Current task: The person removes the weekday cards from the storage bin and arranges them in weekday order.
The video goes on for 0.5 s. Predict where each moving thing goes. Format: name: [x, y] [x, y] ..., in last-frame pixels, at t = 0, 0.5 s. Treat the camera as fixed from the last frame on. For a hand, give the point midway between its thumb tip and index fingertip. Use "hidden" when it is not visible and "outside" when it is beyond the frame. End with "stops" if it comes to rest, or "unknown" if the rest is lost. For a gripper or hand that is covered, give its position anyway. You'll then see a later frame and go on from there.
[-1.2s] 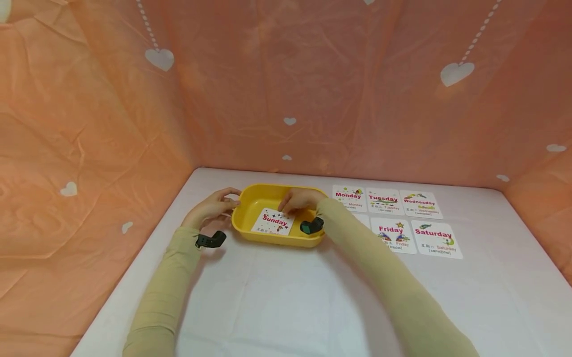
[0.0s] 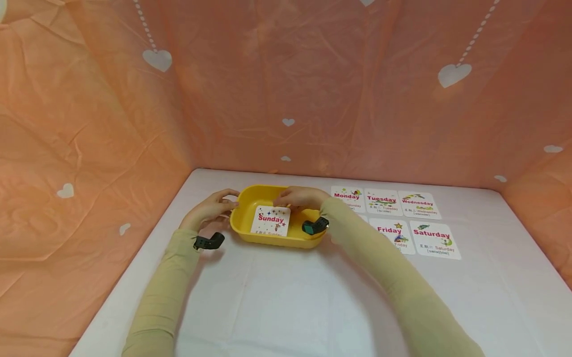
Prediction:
right hand: [271, 206] [284, 211]

